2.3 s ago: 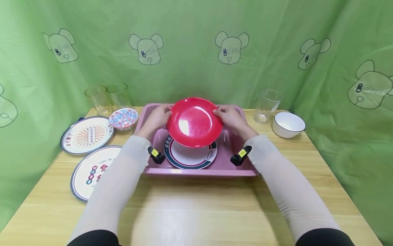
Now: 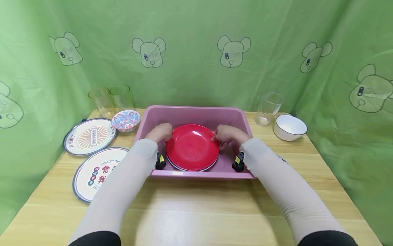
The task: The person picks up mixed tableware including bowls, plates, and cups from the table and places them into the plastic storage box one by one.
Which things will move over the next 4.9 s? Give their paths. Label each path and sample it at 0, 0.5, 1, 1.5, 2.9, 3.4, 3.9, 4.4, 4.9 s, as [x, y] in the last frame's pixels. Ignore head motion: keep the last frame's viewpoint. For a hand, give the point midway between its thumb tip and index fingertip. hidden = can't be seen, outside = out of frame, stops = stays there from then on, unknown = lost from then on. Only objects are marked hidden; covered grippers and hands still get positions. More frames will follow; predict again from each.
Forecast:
left hand: [179, 137] [179, 138] [180, 138] [183, 136] [145, 120] [123, 134] [107, 144] [96, 158] [97, 164]
right hand: [223, 141] [222, 141] [223, 141] [223, 141] [241, 114] [254, 120] [254, 127] stops

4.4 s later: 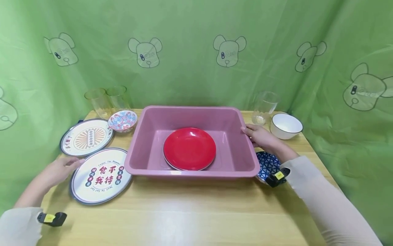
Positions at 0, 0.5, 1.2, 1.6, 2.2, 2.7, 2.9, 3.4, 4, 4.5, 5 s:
white plate with large red Chinese characters: [102, 176] [101, 176] [102, 176] [99, 174] [95, 169] [90, 161] [87, 157] [81, 144] [81, 129] [91, 117] [116, 111]
left hand: [93, 159] [94, 165] [92, 171] [89, 166] [82, 157] [74, 149] [72, 147] [67, 137] [66, 123] [78, 111] [102, 103]
right hand: [250, 127] [250, 128] [250, 129] [250, 129] [250, 129] [250, 130] [250, 130] [250, 130] [249, 130] [250, 118] [244, 106]

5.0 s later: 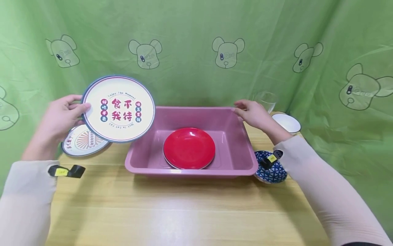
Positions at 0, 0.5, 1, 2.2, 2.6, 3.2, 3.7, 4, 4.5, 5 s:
white plate with large red Chinese characters: [119, 109] [140, 108] [161, 107] [188, 114] [188, 120] [189, 129] [188, 136] [188, 140] [188, 144] [188, 146]
left hand: [103, 103] [124, 100] [146, 99] [176, 105] [176, 110] [177, 121] [177, 127] [177, 131] [178, 133] [178, 134]
right hand: [242, 106] [233, 101] [223, 99] [219, 100] [219, 106] [217, 116] [217, 123] [217, 128] [217, 133] [218, 136]

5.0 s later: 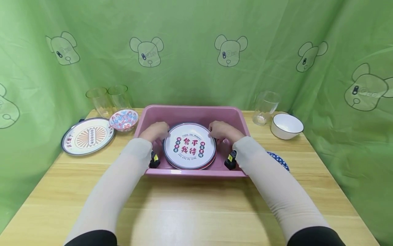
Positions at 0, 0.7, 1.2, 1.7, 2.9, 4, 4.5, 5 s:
left hand: [179, 133] [179, 135] [178, 137] [179, 134] [158, 115] [106, 128] [86, 136] unknown
right hand: [219, 135] [219, 137] [221, 137] [221, 133] [236, 117] [250, 124] stops

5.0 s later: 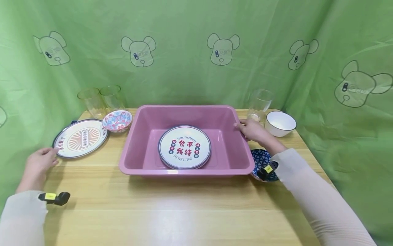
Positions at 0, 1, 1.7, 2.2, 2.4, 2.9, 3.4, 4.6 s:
white plate with orange sunburst pattern: [80, 138] [81, 139] [78, 140] [75, 140] [74, 139] [71, 132] [66, 125] [86, 98]

